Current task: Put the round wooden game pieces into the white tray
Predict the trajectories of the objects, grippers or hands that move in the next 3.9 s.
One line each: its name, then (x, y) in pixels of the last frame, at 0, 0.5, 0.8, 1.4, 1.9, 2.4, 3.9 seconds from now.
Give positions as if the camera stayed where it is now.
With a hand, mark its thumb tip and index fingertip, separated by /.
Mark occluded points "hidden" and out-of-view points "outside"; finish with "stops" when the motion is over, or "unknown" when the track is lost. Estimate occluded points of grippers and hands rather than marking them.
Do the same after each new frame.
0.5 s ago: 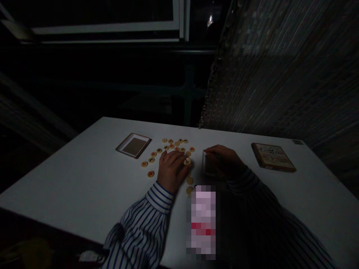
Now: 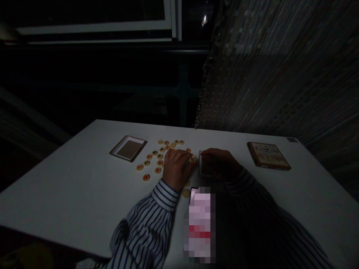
left hand: (194, 163)/(194, 156) (198, 166)/(199, 161) (200, 169)/(202, 164) (197, 164)/(198, 160) (197, 165)/(199, 161) (196, 162)/(196, 159) (200, 174)/(201, 165)

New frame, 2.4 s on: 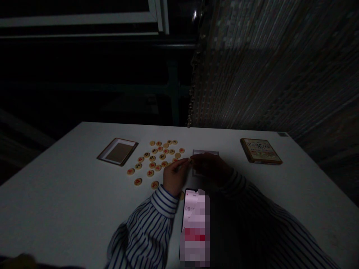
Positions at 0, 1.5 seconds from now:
left hand: (189, 162)/(189, 160) (195, 174)/(195, 165)
right hand: (193, 165)/(189, 160) (204, 164)/(203, 157)

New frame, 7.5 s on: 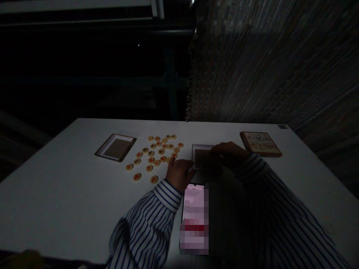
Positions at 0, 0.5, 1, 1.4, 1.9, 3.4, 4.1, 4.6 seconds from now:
left hand: (195, 171)/(195, 165) (194, 169)/(195, 164) (194, 168)/(195, 165) (182, 160)/(183, 156) (161, 162)/(162, 158) (176, 183)/(177, 178) (180, 192)/(182, 182) (177, 192)/(178, 183)
right hand: (217, 158)/(210, 155) (217, 160)/(210, 156) (214, 160)/(209, 157) (209, 160)/(206, 158) (202, 161)/(200, 160) (181, 171)/(178, 167) stops

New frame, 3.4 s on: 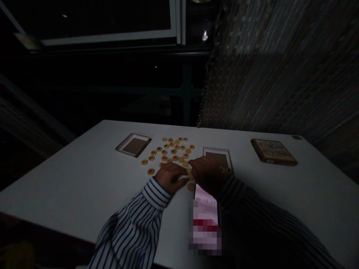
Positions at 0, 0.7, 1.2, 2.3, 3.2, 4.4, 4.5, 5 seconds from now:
round wooden game piece: (191, 186) (191, 186) (187, 184) (181, 164) (182, 165) (182, 167) (181, 166) (179, 174)
left hand: (188, 179)/(189, 175) (191, 190)/(193, 181) (188, 190)/(189, 181) (181, 169)/(181, 163) (182, 167)/(182, 165) (182, 171)/(183, 162) (181, 171)/(182, 163) (180, 179)/(180, 170)

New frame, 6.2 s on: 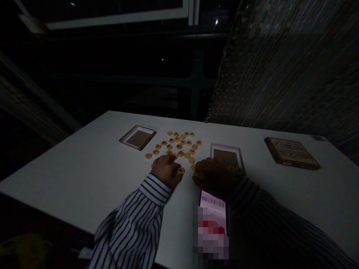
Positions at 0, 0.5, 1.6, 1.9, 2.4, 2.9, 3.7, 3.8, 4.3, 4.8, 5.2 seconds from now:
round wooden game piece: hidden hidden (193, 163) (193, 163) (193, 164) (189, 162) (188, 170) stops
left hand: (181, 175)/(181, 167) (180, 175)/(180, 166) (193, 172)/(190, 161) (195, 171)/(192, 161) (194, 171)/(193, 162) (190, 168)/(188, 159) (189, 173)/(189, 166) (189, 174)/(188, 167) stops
right hand: (197, 175)/(199, 173) (197, 174)/(199, 173) (197, 165)/(197, 165) (197, 163)/(198, 165) (198, 164)/(199, 165) (199, 161)/(199, 162) (211, 149)/(210, 151) (213, 147)/(212, 149) (217, 136)/(215, 137) (198, 157)/(196, 158) (200, 156)/(198, 157)

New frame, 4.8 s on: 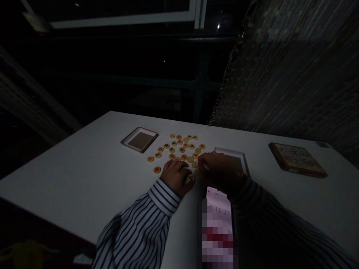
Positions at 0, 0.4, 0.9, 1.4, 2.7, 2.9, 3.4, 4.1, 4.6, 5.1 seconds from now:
left hand: (193, 180)/(192, 174) (192, 180)/(191, 174) (192, 180)/(191, 173) (188, 166)/(189, 159) (179, 154)/(181, 149) (180, 155)/(182, 150) (181, 156)/(183, 151) (181, 156)/(184, 151) (181, 155)/(184, 150) (188, 159)/(191, 151)
right hand: (203, 162)/(201, 164) (205, 162)/(203, 162) (203, 166)/(202, 165) (202, 168)/(201, 165) (199, 174)/(202, 173) (200, 174)/(201, 173) (200, 174)/(201, 173) (200, 173)/(201, 172) (200, 168)/(201, 167) (200, 161)/(201, 159)

